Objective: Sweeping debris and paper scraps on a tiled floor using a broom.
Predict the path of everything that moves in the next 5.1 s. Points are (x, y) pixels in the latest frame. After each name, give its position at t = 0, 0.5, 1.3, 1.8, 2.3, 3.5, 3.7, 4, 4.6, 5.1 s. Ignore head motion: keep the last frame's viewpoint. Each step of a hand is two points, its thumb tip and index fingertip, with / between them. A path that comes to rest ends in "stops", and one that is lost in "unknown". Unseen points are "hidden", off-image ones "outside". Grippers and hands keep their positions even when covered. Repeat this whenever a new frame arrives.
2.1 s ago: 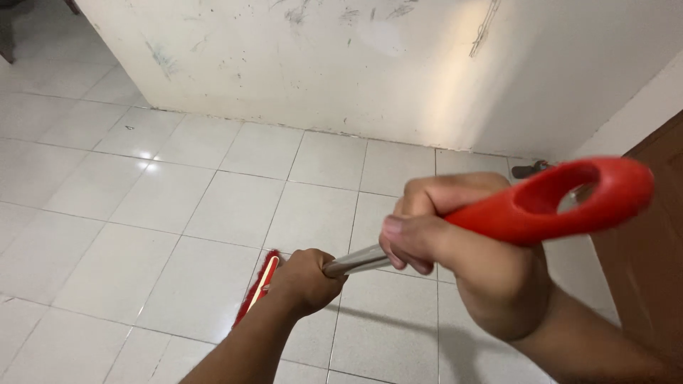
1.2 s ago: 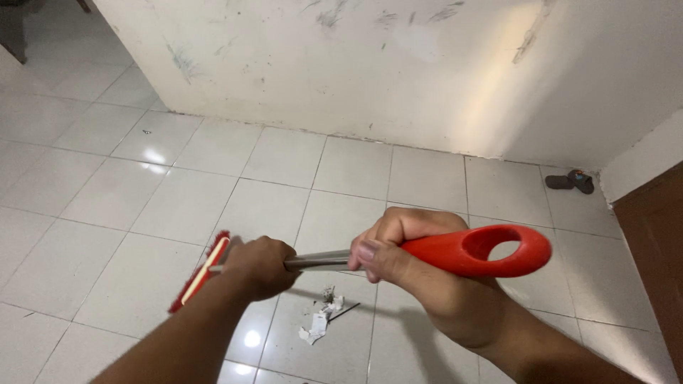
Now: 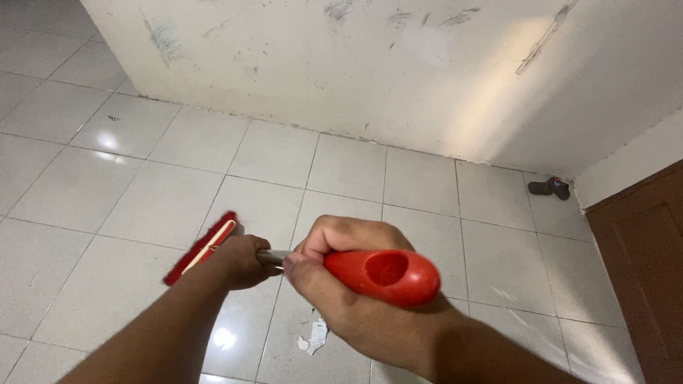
red broom with metal handle: (269, 257) (395, 276) (557, 305) (456, 230) (454, 235) (523, 294) (441, 315) outside outside outside
left hand: (282, 269)/(268, 269) (381, 289)/(366, 292) (505, 311)/(484, 310) (428, 226)/(414, 222) (434, 231)/(421, 230) (481, 264)/(471, 293) (406, 269)/(397, 307) (265, 339)/outside outside outside
right hand: (287, 266)/(302, 287) (483, 276)/(514, 313) outside (584, 253)/(592, 288) (532, 246)/(545, 275) outside outside/(669, 314) (415, 366)/(398, 375) outside outside

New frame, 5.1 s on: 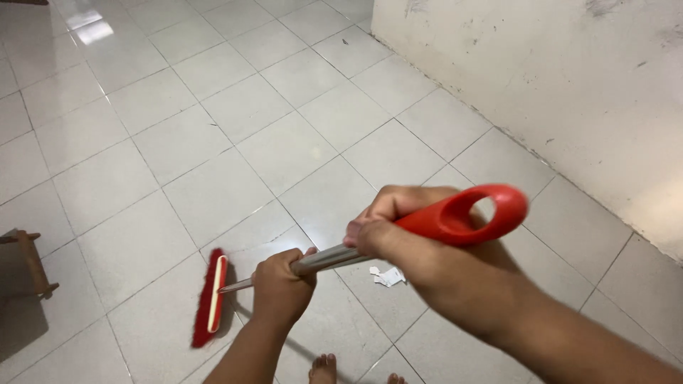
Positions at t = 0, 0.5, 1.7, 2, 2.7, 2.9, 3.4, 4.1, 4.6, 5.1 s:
red broom with metal handle: (307, 265) (391, 253) outside outside outside outside outside outside outside outside
left hand: (317, 251)/(307, 281) (389, 244)/(378, 267) outside outside outside outside outside (345, 370)/outside (320, 368)/outside outside
right hand: (354, 235)/(365, 261) (483, 183)/(507, 220) unknown

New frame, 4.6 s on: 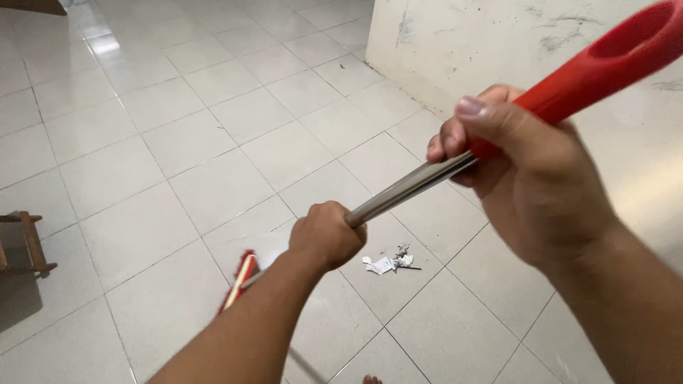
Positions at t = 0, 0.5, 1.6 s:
red broom with metal handle: (363, 213) (290, 269) (355, 292)
left hand: (358, 228)/(351, 247) (286, 270)/(280, 275) (342, 293)/(329, 311)
right hand: (468, 106)/(473, 131) (327, 256)/(342, 270) (502, 212)/(471, 241)

